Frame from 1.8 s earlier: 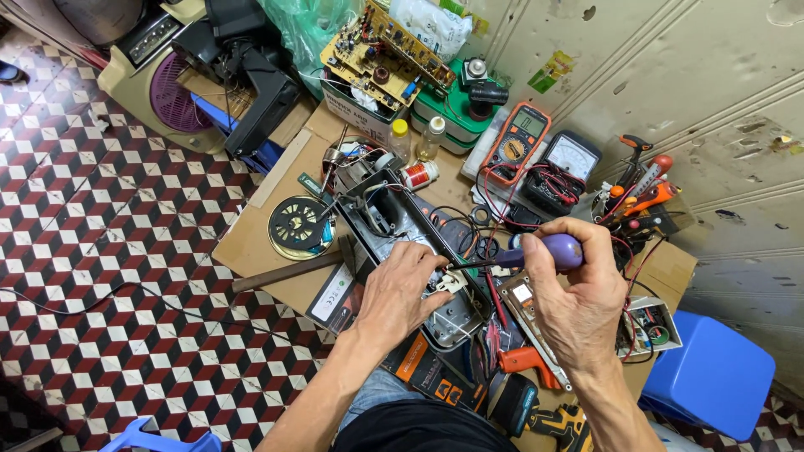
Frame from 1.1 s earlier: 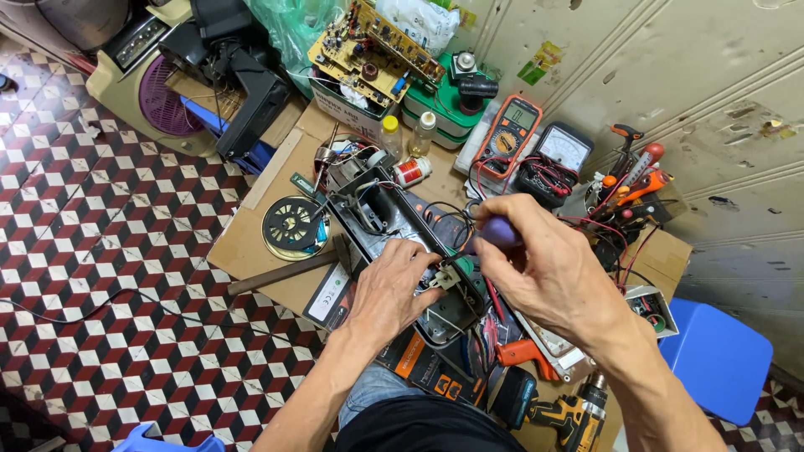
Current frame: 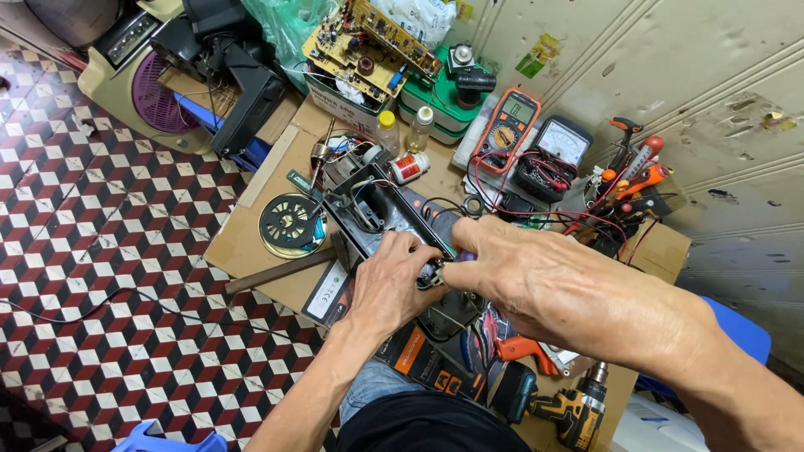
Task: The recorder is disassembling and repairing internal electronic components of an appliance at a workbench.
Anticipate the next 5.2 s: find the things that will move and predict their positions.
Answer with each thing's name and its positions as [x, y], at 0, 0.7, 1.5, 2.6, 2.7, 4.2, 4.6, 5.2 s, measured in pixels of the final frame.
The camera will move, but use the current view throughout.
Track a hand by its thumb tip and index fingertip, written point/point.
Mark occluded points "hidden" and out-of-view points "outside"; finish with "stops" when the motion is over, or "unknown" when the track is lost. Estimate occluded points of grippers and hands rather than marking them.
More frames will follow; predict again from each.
purple-handled screwdriver: [465, 257] [469, 258] [475, 249] [497, 310] stops
open black appliance housing: [400, 246] [399, 245] [397, 246] [412, 254] [413, 255] [410, 260] stops
right hand: [495, 314]/[456, 283] [465, 281]/[473, 247] [447, 255]/[496, 247] [516, 297]/[493, 282] [511, 302]/[487, 288] [494, 314]/[481, 291] [501, 325]/[486, 290] [496, 319]/[477, 301]

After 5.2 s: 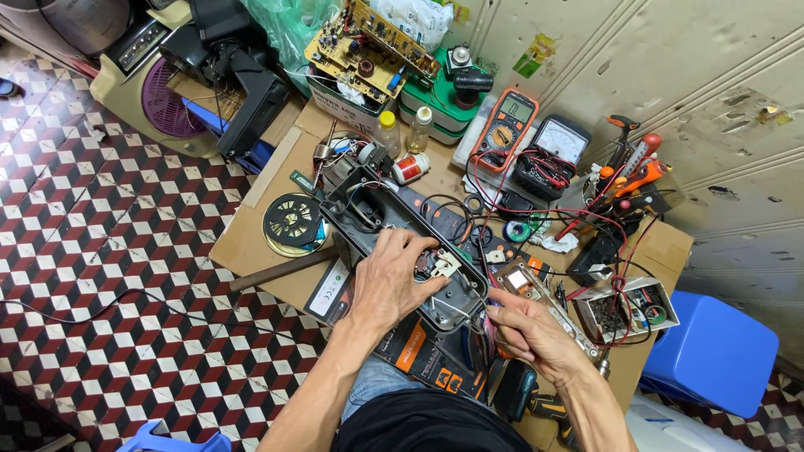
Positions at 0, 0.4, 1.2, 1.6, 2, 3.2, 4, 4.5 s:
left hand: [442, 283]/[433, 245] [443, 286]/[432, 246] [442, 284]/[432, 246] [439, 282]/[426, 252] [437, 271]/[434, 244] [438, 253]/[428, 236] stops

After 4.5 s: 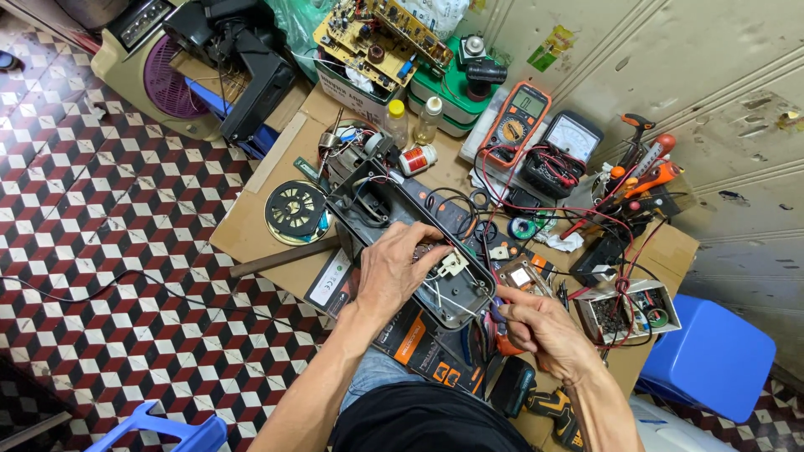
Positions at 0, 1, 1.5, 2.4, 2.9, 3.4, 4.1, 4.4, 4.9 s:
left hand: [447, 252]/[436, 236] [462, 301]/[461, 287] [464, 302]/[462, 287] [466, 302]/[460, 286] [469, 301]/[464, 287] [466, 302]/[455, 281] stops
right hand: [506, 311]/[494, 289] [504, 304]/[493, 279] [511, 315]/[502, 288] [517, 325]/[509, 324] [503, 309]/[496, 308] [501, 302]/[494, 283] [500, 302]/[497, 280] [509, 311]/[503, 280] [507, 304]/[523, 266]

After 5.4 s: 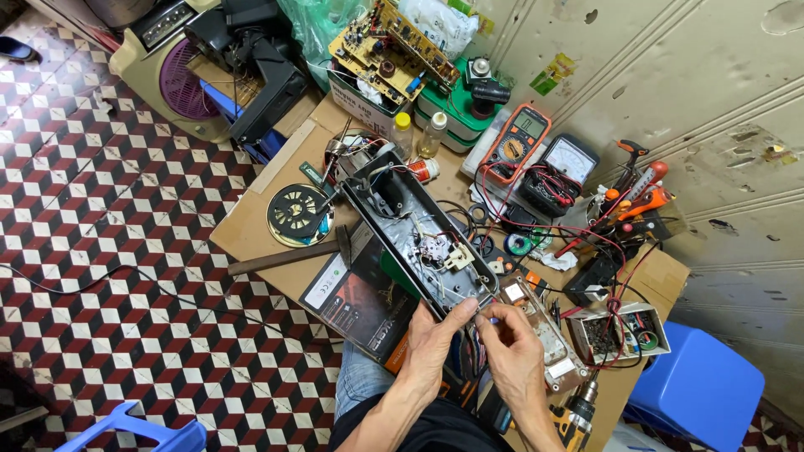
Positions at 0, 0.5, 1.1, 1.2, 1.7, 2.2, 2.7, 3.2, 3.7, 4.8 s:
thin white wire: [450, 291] [472, 316] [459, 327] [461, 330] [455, 317] [453, 316] [450, 316] [451, 316] [456, 318] [443, 298]
left hand: [469, 306]/[458, 283] [463, 305]/[459, 290] [462, 306]/[457, 287] [463, 306]/[458, 287] [447, 297]/[453, 283] [413, 285]/[447, 280] [414, 287]/[446, 282] [414, 287]/[447, 280] [412, 287]/[448, 280] [390, 289]/[414, 286]
right hand: [480, 320]/[483, 316] [489, 333]/[485, 336] [471, 345]/[470, 350] [472, 345]/[472, 348] [479, 347]/[471, 341] [492, 363]/[484, 360] [479, 361]/[473, 360] [482, 366]/[478, 364] [500, 374]/[496, 371] [477, 312]/[493, 294]

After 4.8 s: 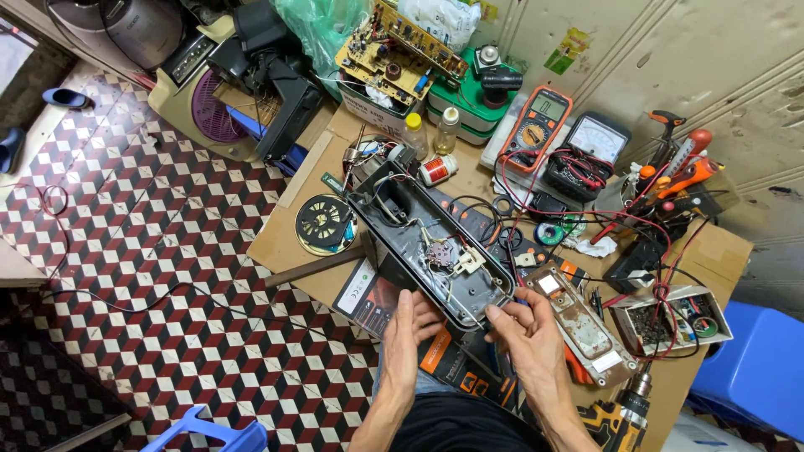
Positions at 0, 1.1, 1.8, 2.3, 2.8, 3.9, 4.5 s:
left hand: [402, 295]/[429, 289] [424, 272]/[427, 283] [416, 239]/[423, 210] [408, 242]/[405, 231] [408, 228]/[409, 220] [423, 218]/[425, 212] [432, 197]/[446, 207]
right hand: [494, 312]/[512, 291] [494, 312]/[508, 292] [507, 306]/[524, 289] [507, 312]/[524, 299] [508, 311]/[525, 300] [508, 312]/[526, 300] [514, 314]/[533, 303]

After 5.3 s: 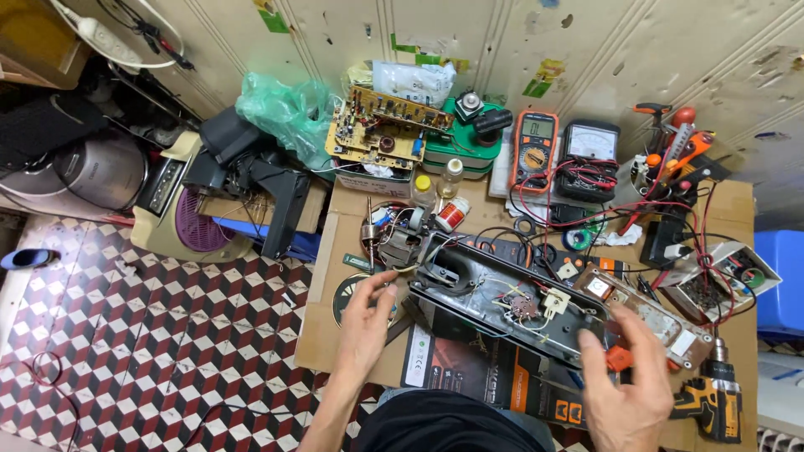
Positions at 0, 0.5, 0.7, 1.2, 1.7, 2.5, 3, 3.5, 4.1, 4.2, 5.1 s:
open black appliance housing: [505, 300] [499, 289] [516, 281] [518, 292] [510, 294] [517, 317] stops
thin white wire: hidden hidden hidden hidden hidden [502, 302] [493, 306] [489, 303] [491, 303] [494, 304] [510, 342]
left hand: [392, 288]/[392, 272] [395, 287]/[397, 271] [447, 291]/[447, 269] [479, 324]/[473, 293] [427, 324]/[426, 316] [478, 311]/[479, 297] [476, 317]/[476, 296] [472, 321]/[469, 301] stops
right hand: [587, 335]/[617, 308] [511, 298]/[514, 276] [515, 316]/[520, 291] [505, 322]/[503, 304] [504, 323]/[502, 310] [496, 368]/[501, 361] [508, 318]/[511, 298] [506, 313]/[508, 306] [507, 313]/[507, 305] [511, 315]/[512, 300] [506, 372]/[513, 358]

